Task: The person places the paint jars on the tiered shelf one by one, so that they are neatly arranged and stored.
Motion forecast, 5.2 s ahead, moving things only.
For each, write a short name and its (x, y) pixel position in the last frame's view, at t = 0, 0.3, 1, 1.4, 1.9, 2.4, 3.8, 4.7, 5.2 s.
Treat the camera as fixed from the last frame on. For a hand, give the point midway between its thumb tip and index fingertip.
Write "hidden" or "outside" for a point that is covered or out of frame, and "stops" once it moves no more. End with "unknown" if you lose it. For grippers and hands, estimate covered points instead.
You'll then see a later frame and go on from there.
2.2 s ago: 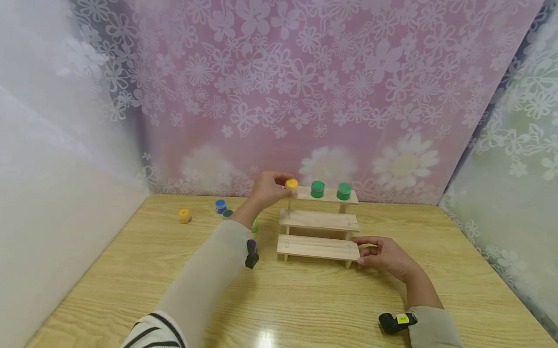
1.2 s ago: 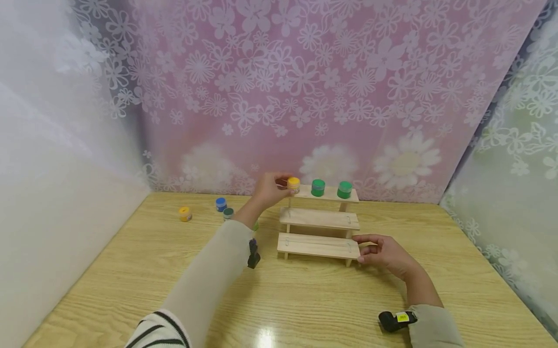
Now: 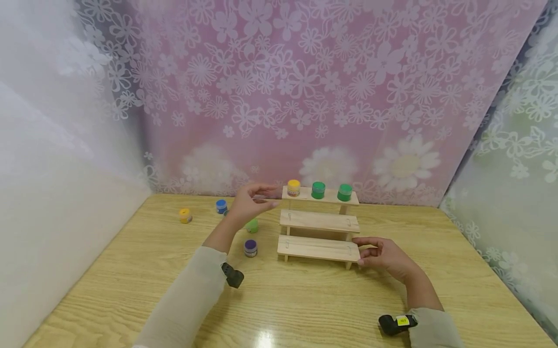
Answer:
left hand: (283, 195) (276, 197) (253, 203) (240, 206) (218, 207) (198, 208) (194, 209) (198, 216) (198, 214)

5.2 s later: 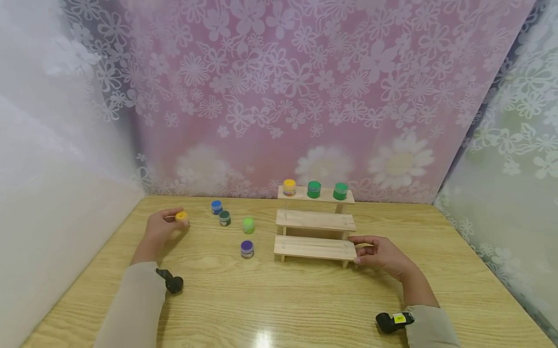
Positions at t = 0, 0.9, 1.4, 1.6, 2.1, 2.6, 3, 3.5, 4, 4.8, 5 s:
yellow paint jar: (182, 218) (188, 215) (195, 216) (199, 215) (211, 217) (221, 220) (228, 220) (243, 223) (258, 225) (279, 222) (285, 223)
left hand: (193, 215) (199, 212) (206, 213) (210, 213) (221, 215) (231, 218) (239, 219) (252, 223) (268, 225) (289, 223) (294, 223)

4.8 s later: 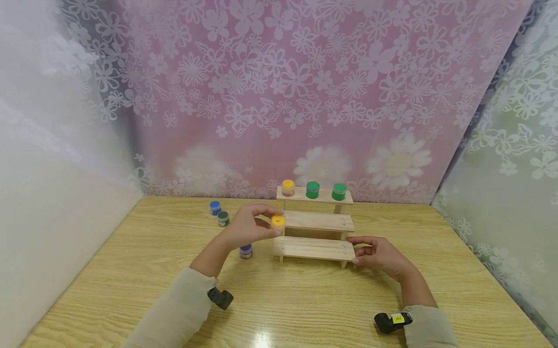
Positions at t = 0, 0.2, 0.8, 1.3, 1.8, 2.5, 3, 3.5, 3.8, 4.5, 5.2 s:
yellow paint jar: (278, 222) (283, 223) (302, 226) (314, 223) (329, 223) (340, 219) stops
left hand: (287, 223) (292, 223) (311, 226) (324, 223) (339, 223) (348, 218) (349, 216) (348, 216) (342, 217) (329, 221) (313, 227)

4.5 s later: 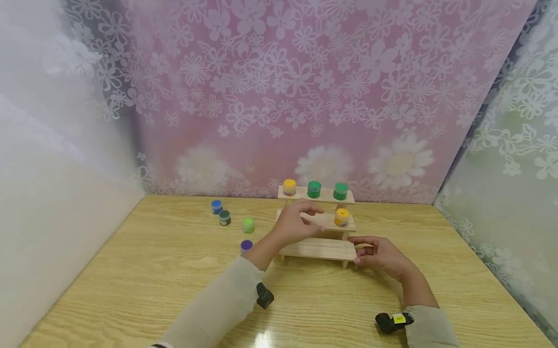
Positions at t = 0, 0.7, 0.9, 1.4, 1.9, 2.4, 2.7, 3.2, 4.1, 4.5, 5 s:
purple paint jar: (247, 247) (247, 247) (247, 247) (247, 247) (247, 247) (247, 247) (247, 247) (247, 247) (247, 242) (251, 237) (256, 229)
left hand: (330, 220) (314, 226) (307, 226) (288, 231) (271, 233) (256, 232) (253, 239) (255, 246) (257, 241) (261, 236) (267, 229)

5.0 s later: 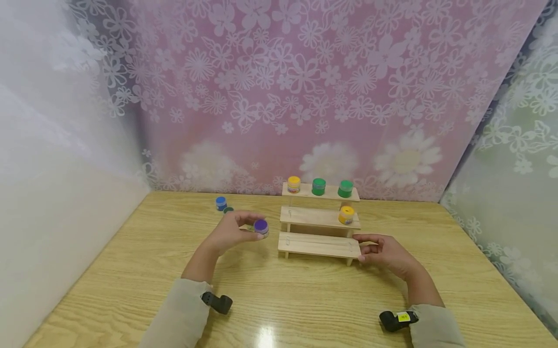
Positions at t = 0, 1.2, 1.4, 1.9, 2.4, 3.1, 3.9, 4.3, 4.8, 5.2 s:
purple paint jar: (261, 227) (295, 225) (300, 224) (309, 219) (317, 216) stops
left hand: (271, 227) (303, 225) (308, 223) (319, 218) (326, 215) (328, 211) (319, 210) (310, 208) (299, 208) (289, 209)

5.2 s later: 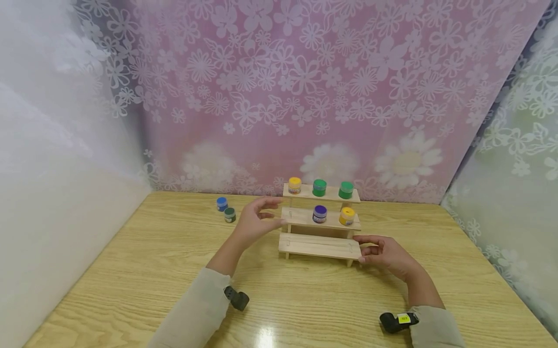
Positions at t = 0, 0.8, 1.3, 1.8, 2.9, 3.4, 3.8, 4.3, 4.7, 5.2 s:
left hand: (290, 209) (262, 210) (246, 209) (241, 208) (239, 212) (238, 212) (237, 211) (236, 211) (240, 212) (247, 214)

